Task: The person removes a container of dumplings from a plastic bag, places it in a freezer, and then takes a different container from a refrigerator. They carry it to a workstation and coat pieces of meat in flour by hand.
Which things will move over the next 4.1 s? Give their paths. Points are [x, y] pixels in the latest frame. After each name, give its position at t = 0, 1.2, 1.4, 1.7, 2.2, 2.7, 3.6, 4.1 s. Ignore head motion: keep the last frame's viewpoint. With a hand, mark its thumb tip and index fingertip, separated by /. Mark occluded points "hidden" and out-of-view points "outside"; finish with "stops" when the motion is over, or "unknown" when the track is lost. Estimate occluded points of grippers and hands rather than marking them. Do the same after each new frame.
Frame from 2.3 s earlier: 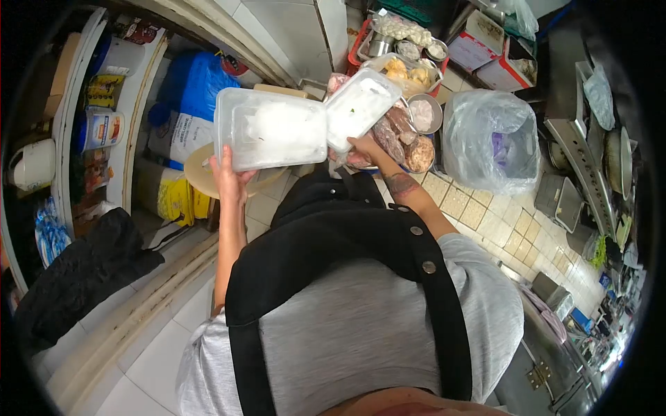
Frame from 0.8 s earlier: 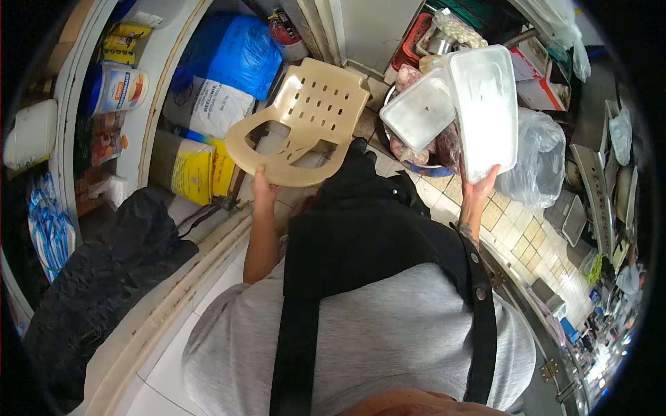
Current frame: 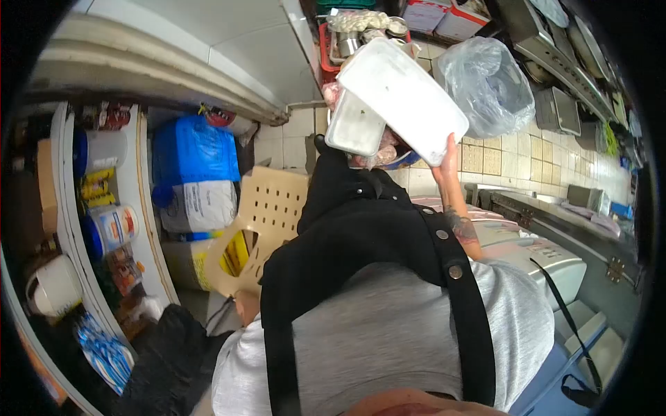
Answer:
clear plastic tub of flour: [402, 103] [363, 106] [361, 108] [362, 110] [362, 102] [369, 106] [359, 109] [361, 114]
translucent plastic lid: [403, 100] [364, 104] [363, 107] [364, 109] [365, 100] [371, 103] [362, 106] [363, 111]
left hand: [235, 269]/[245, 274] [345, 100]/[346, 89] [345, 102]/[348, 88] [344, 103]/[348, 89] [351, 101]/[352, 86] [352, 99]/[353, 86] [359, 108]/[353, 87] [342, 82]/[357, 81]
right hand: [453, 133]/[439, 126] [381, 144]/[383, 150] [397, 86]/[404, 87] [400, 64]/[407, 64] [397, 57]/[410, 62] [398, 57]/[410, 63] [349, 55]/[360, 55] [347, 43]/[361, 47]

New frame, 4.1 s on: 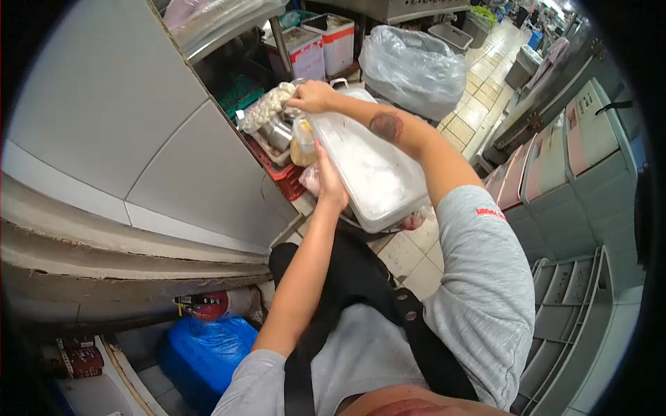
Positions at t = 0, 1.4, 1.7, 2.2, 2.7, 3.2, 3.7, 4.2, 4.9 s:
clear plastic tub of flour: [369, 170] [370, 162] [370, 162] [368, 163] [374, 159] [417, 84] [418, 70] [409, 94] [409, 93]
clear plastic tub of flour and meat: [357, 98] hidden hidden hidden hidden [366, 171] [375, 165] [378, 161] [367, 178]
translucent plastic lid: [369, 164] [507, 32] [460, 30] hidden hidden hidden hidden hidden hidden
translucent lid with green speck: [357, 96] hidden hidden hidden hidden [367, 167] [375, 161] [378, 159] [369, 173]
left hand: [323, 146]/[334, 137] [338, 150]/[317, 140] [338, 149]/[325, 139] [336, 149]/[328, 141] [332, 145]/[328, 130] [351, 180]/[331, 167] [348, 182]/[335, 174] [348, 184]/[340, 182] [359, 192]/[346, 195]

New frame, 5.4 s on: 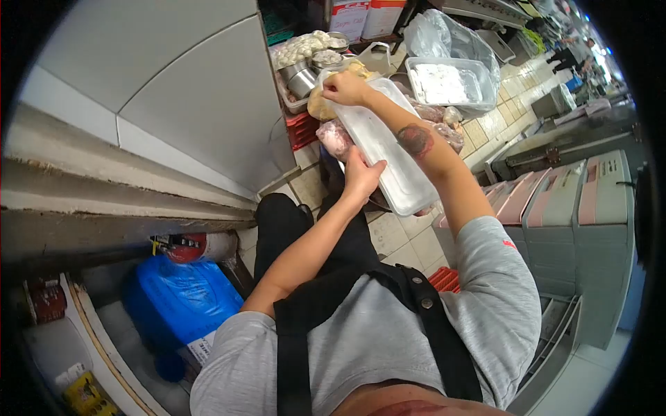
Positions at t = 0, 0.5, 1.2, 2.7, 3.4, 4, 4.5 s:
clear plastic tub of flour and meat: [385, 151] [385, 142] [395, 149] [400, 154] [404, 155] [407, 158] [401, 154]
translucent lid with green speck: [388, 146] [387, 138] [401, 145] [511, 170] [502, 181] [518, 100] [485, 86]
left hand: [384, 162]/[369, 154] [435, 205]/[417, 147] [430, 215]/[420, 153] [348, 124]/[332, 103] [378, 161]/[366, 128] [384, 159]/[374, 117] [378, 138]/[381, 117]
right hand: [326, 93]/[330, 91] [321, 103]/[325, 100] [324, 102]/[328, 100] [529, 85]/[540, 89] [515, 197]/[524, 205] [497, 116]/[497, 113] [453, 117]/[454, 107]

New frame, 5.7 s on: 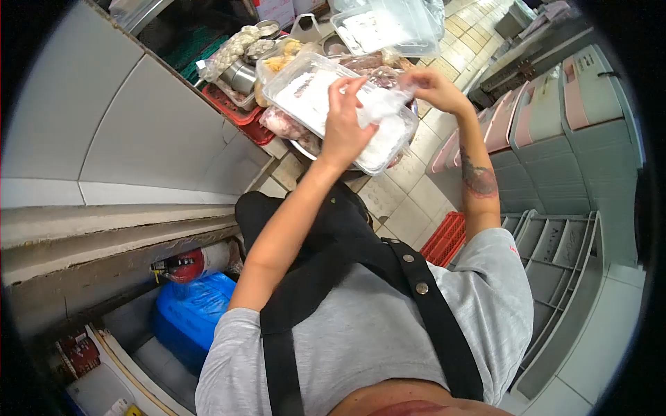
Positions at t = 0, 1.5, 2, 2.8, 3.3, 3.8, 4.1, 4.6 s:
thin clear plastic sheet: [381, 102] [364, 82] [357, 93] [365, 124] [370, 129] [378, 134] [390, 143] hidden
left hand: [373, 120]/[364, 79] [336, 87]/[328, 83] [323, 94]/[317, 95] [326, 119]/[333, 111] [337, 137]/[340, 135] [364, 152]/[351, 140] [379, 162]/[374, 147] [405, 179]/[379, 132]
right hand: [408, 96]/[400, 90] [371, 48]/[358, 50] [388, 79]/[396, 55] [401, 133]/[395, 129] [381, 112]/[376, 106] [393, 134]/[375, 100] [397, 125]/[388, 114] [315, 79]/[313, 76]

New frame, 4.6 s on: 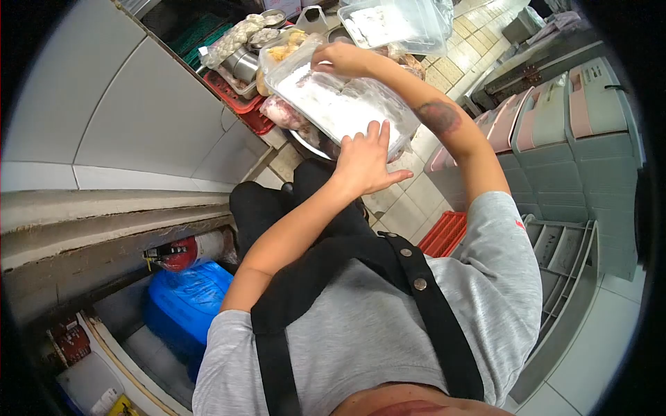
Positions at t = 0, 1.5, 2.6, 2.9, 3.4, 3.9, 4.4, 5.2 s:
flour-coated meat slice: hidden hidden hidden hidden hidden [330, 76] [314, 90] [317, 95]
left hand: [406, 175]/[381, 126] [384, 174]/[392, 128] [379, 167]/[383, 155] [377, 165]/[381, 155] [377, 165]/[379, 157] [371, 171]/[371, 165] stops
right hand: [319, 69]/[317, 66] [322, 73]/[339, 67] [371, 127]/[375, 114] [380, 131]/[368, 100] [393, 136]/[377, 118] [389, 130]/[371, 105] [299, 95]/[300, 88] [304, 103]/[299, 88]

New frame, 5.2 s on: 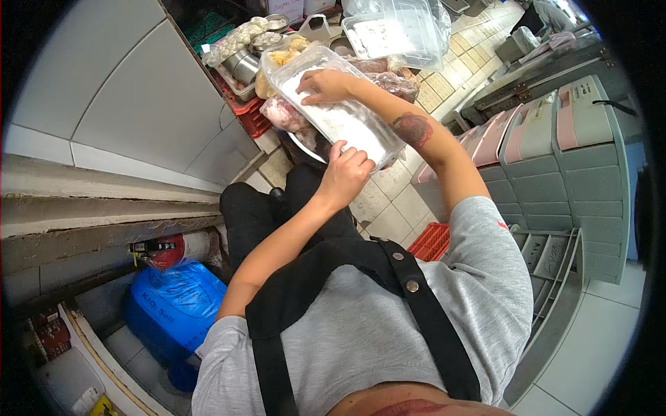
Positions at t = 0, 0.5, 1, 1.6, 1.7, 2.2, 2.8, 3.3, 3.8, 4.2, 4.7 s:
flour-coated meat slice: [318, 100] [321, 98] [326, 96] [369, 141] [374, 146] [374, 150] [365, 143] stops
flour-coated meat slice: hidden hidden hidden [324, 86] [324, 86] [324, 86] [324, 86] [324, 86] [324, 86] [303, 94] [306, 98]
left hand: [367, 170]/[367, 170] [364, 174]/[371, 167] [367, 172]/[370, 168] [362, 177]/[364, 166] [362, 177]/[364, 167] [362, 176]/[362, 169] [361, 175]/[362, 166] [360, 177]/[360, 171] [361, 173]/[361, 168] [357, 175]/[357, 160] [355, 174]/[355, 159]
right hand: [305, 106]/[301, 92] [300, 99]/[313, 85] [298, 89]/[314, 83] [346, 144]/[355, 134] [351, 148]/[356, 139] [364, 149]/[359, 139] [371, 174]/[363, 133] [374, 168]/[380, 123] [353, 114]/[345, 98] [303, 106]/[298, 101] [310, 111]/[300, 101]

